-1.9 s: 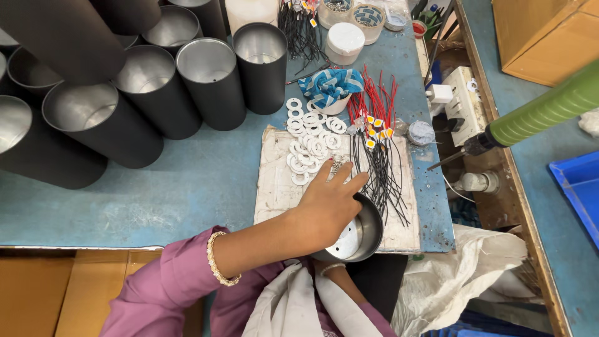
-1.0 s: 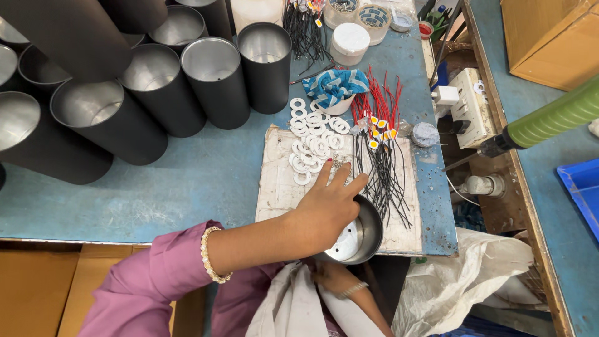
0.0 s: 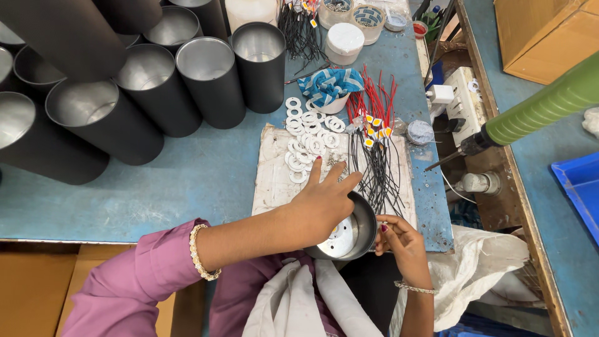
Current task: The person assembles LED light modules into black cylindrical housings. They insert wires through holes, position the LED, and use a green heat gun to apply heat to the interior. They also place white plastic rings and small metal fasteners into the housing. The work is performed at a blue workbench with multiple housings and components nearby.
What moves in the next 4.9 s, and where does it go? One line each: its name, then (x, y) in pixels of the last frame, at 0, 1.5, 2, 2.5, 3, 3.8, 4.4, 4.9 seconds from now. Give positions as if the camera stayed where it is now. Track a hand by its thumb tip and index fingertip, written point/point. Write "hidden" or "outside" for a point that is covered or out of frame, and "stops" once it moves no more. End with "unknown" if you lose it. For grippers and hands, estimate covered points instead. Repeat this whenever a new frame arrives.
black cylindrical housing with LED module: (343, 227) (348, 234) (349, 234) (352, 245) (352, 239) (322, 218) (323, 216) (328, 216)
left hand: (327, 224)/(333, 213) (327, 229)/(336, 219) (339, 224)/(341, 221) (342, 229)/(346, 225) (346, 226)/(348, 217) (314, 213)/(323, 206) (315, 208)/(326, 201) (319, 206)/(327, 203)
right hand: (384, 226)/(376, 219) (388, 228)/(379, 220) (388, 230)/(380, 222) (363, 257)/(374, 223) (320, 268)/(333, 223) (342, 172)/(342, 166) (345, 168)/(352, 165) (424, 176)/(420, 166)

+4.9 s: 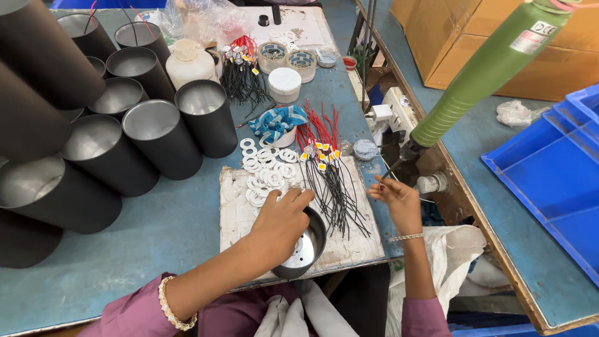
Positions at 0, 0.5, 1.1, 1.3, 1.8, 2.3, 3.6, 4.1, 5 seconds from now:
black cylindrical housing with LED module: (298, 243) (299, 245) (300, 244) (301, 243) (303, 244) (309, 243) (312, 248) (313, 246) (293, 238)
green electric screwdriver: (477, 77) (477, 77) (477, 77) (477, 77) (464, 109) (394, 230) (355, 188) (347, 190) (492, 212)
small metal screw: (380, 182) (381, 182) (379, 195) hidden hidden hidden hidden hidden hidden
left hand: (287, 236)/(294, 231) (291, 235)/(297, 229) (291, 235)/(297, 229) (292, 233)/(298, 228) (299, 234)/(302, 231) (303, 242)/(308, 237) (316, 249)/(315, 243) (315, 246)/(315, 239) (289, 184)/(291, 182)
right hand: (382, 187)/(376, 179) (384, 184)/(380, 180) (383, 201)/(383, 196) (392, 213)/(393, 187) (533, 111)/(466, 107) (497, 229)/(501, 208) (491, 232)/(398, 191) (481, 237)/(383, 198) (559, 253)/(438, 235)

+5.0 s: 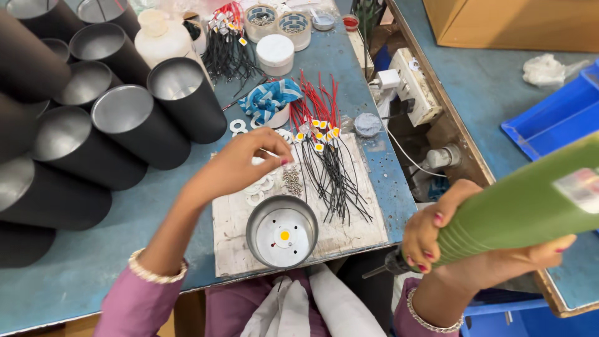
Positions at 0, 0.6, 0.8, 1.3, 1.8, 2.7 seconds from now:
green electric screwdriver: (510, 211) (487, 209) (483, 208) (475, 206) (483, 214) (467, 232)
left hand: (283, 169)/(286, 167) (290, 164)/(285, 163) (287, 162)/(285, 155) (293, 157)/(291, 153) (221, 249)/(220, 244) (325, 294)/(328, 280)
right hand: (589, 245)/(446, 224) (530, 248)/(420, 224) (528, 249)/(421, 225) (525, 248)/(421, 228) (560, 248)/(428, 229) (575, 273)/(443, 224)

